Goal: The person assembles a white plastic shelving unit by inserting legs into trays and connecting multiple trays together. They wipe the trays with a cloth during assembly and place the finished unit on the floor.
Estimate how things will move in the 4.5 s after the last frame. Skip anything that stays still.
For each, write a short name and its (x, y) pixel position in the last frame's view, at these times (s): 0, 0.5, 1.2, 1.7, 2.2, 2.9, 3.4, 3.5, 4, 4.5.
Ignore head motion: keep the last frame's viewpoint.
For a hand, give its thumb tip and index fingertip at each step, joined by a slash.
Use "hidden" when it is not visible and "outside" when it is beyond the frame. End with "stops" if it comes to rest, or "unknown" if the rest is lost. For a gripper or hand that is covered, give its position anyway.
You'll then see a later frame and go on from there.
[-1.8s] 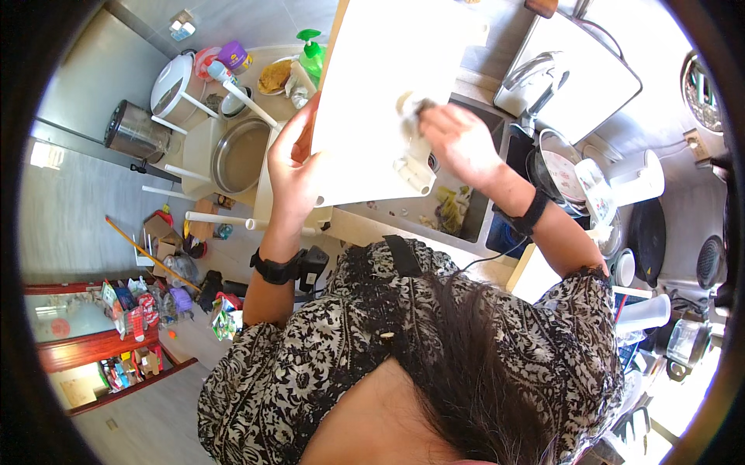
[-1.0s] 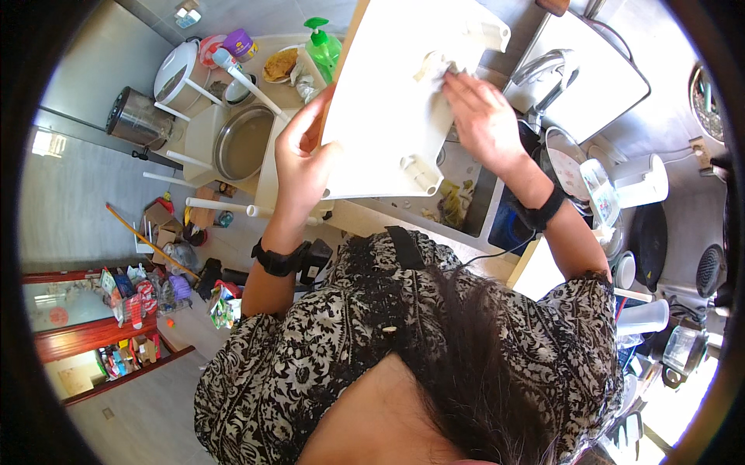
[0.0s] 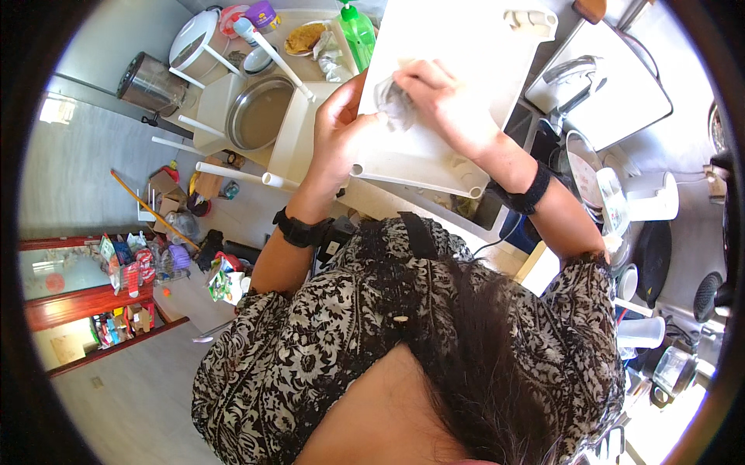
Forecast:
white plastic shelf tray: (448, 87) (444, 91) (402, 116) (259, 88) (245, 80) (319, 70) (357, 46) (352, 40) (273, 38) (317, 79)
grey-white wiping cloth: (395, 102) (380, 155) (408, 156) (493, 85) (386, 129) (325, 40) (393, 70) (396, 66) (475, 59) outside
left hand: (380, 116)/(375, 70) (383, 123)/(379, 87) (353, 167)/(355, 117) (198, 132)/(207, 102) (200, 122)/(215, 114) (302, 90)/(321, 82) (318, 102)/(332, 75) (317, 103)/(331, 76) (235, 87)/(285, 33) (267, 109)/(324, 71)
right hand: (421, 98)/(403, 81) (396, 172)/(396, 167) (434, 168)/(402, 160) (504, 68)/(475, 72) (389, 134)/(382, 134) (328, 74)/outside (398, 97)/(386, 22) (410, 107)/(396, 38) (453, 38)/outside outside

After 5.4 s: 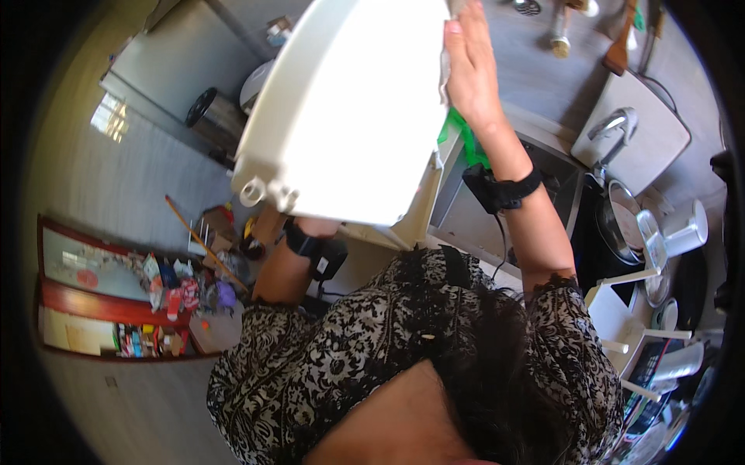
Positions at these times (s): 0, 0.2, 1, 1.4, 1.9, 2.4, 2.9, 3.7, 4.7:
white plastic shelf tray: (349, 110) (326, 108) (267, 122) (366, 124) (390, 115) (389, 137) (389, 139) stops
grey-white wiping cloth: (446, 64) (364, 83) (386, 169) (459, 136) (457, 125) (453, 127) (458, 127) (463, 122) (468, 129)
left hand: (338, 128)/(368, 105) (342, 119)/(370, 95) (287, 139)/(302, 122) (310, 139)/(314, 116) (346, 136)/(354, 119) (339, 152)/(343, 131) (332, 155)/(336, 133) (329, 155)/(326, 130) (327, 153)/(325, 133)
right hand: (448, 27)/outside (373, 116)/(378, 67) (403, 176)/(394, 146) (469, 127)/(463, 127) (456, 97)/(456, 91) (455, 99)/(449, 89) (457, 93)/(446, 88) (448, 70)/(439, 90) (458, 76)/(444, 86)

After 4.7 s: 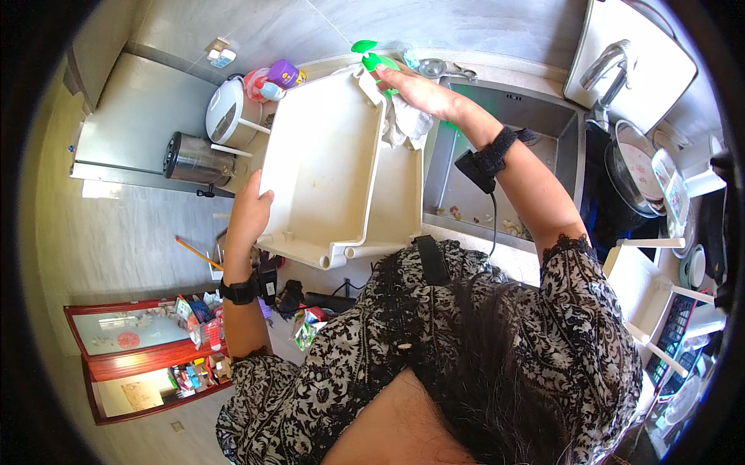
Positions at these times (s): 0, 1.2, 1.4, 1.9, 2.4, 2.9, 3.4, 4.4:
white plastic shelf tray: (321, 165) (323, 169) (326, 169) (325, 171) (325, 158) (328, 155) stops
grey-white wiping cloth: (407, 121) (398, 128) (412, 154) (396, 248) (387, 230) (378, 213) (367, 224) (391, 226)
left hand: (269, 191)/(262, 169) (275, 188)/(268, 172) (279, 186)/(267, 167) (285, 190)/(280, 164) (305, 211)/(297, 202) (304, 206)/(294, 206) (308, 208)/(296, 207) (303, 206)/(303, 196)
right hand: (377, 66)/(370, 78) (364, 87)/(365, 87) (387, 129)/(399, 126) (358, 231)/(362, 226) (369, 223)/(365, 215) (376, 207)/(372, 189) (365, 226)/(376, 208) (381, 212)/(388, 201)

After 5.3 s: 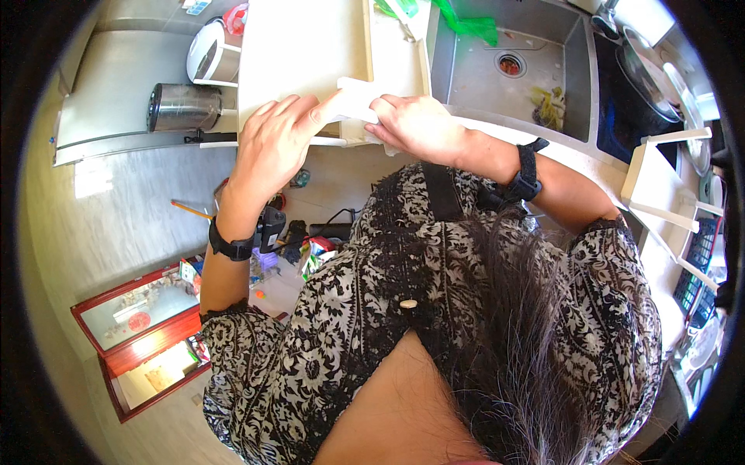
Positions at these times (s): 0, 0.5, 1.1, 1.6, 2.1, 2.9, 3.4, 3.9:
white plastic shelf tray: (307, 58) (253, 100) (313, 143) (304, 137) (325, 143) (390, 108) (393, 112) (404, 121)
grey-white wiping cloth: (390, 148) (376, 166) (304, 166) (340, 196) (377, 226) hidden hidden hidden
left hand: (308, 124)/(334, 95) (239, 175)/(210, 150) (302, 172)/(296, 151) (333, 201)/(324, 190) (335, 200)/(329, 182) (323, 32)/(324, 25) (325, 32)/(328, 25) (328, 32)/(338, 24)
right hand: (370, 130)/(383, 115) (383, 145)/(362, 127) (297, 178)/(262, 138) (336, 197)/(315, 182) (366, 248)/(357, 179) (346, 11)/(345, 6) (350, 12)/(352, 6) (365, 18)/(367, 13)

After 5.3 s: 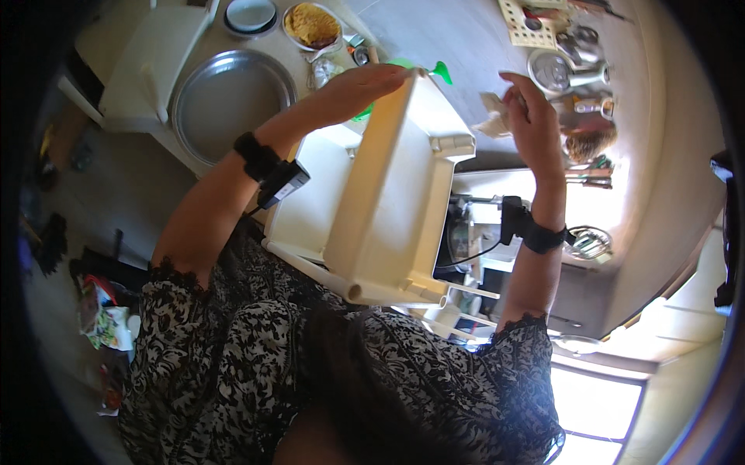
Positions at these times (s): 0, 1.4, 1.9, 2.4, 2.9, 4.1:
white plastic shelf tray: (396, 192) (485, 206) (482, 206) (452, 202) (446, 202) (433, 220)
grey-white wiping cloth: (496, 116) (470, 179) (465, 172) (451, 173) (445, 158) (455, 186)
left hand: (394, 81)/(398, 73) (504, 149)/(515, 131) (507, 158)/(514, 138) (488, 157)/(501, 131) (478, 143)/(506, 108) (418, 255)/(443, 208)
right hand: (509, 99)/(498, 75) (489, 156)/(488, 142) (475, 151)/(485, 145) (457, 150)/(476, 141) (442, 163)/(454, 146) (464, 203)/(467, 187)

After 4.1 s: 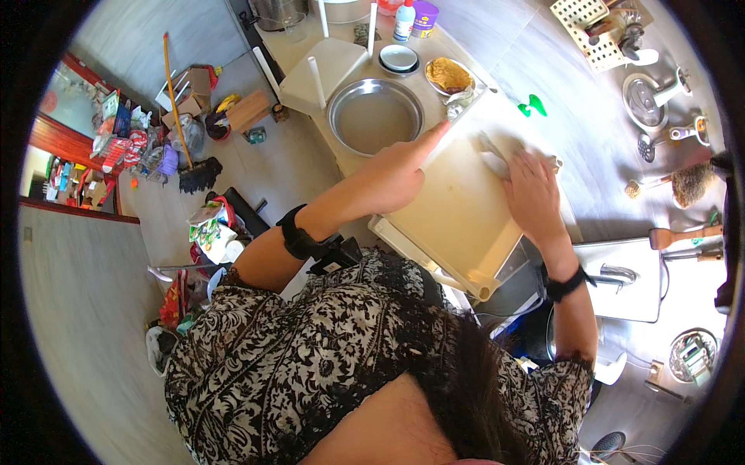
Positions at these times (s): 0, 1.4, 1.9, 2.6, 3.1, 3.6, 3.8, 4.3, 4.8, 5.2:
white plastic shelf tray: (471, 198) (336, 46) stops
grey-white wiping cloth: (495, 157) (514, 268) (481, 263) (430, 269) hidden hidden hidden outside (249, 15) (220, 83)
white plastic tray with four legs: (322, 73) (322, 73) (321, 83) (403, 46) (409, 14) (463, 97) (471, 100) (483, 106) (505, 127) (518, 147)
left hand: (411, 169)/(442, 127) (338, 86)/(326, 78) (310, 83)/(311, 83) (217, 47)/(230, 44) unknown
right hand: (506, 180)/(510, 164) (543, 257)/(527, 257) (503, 256)/(491, 259) (452, 275)/(452, 250) (85, 138)/(182, 108) (270, 12)/(341, 27) outside/(372, 2) outside (268, 65)/(243, 1) (229, 138)/(217, 78)

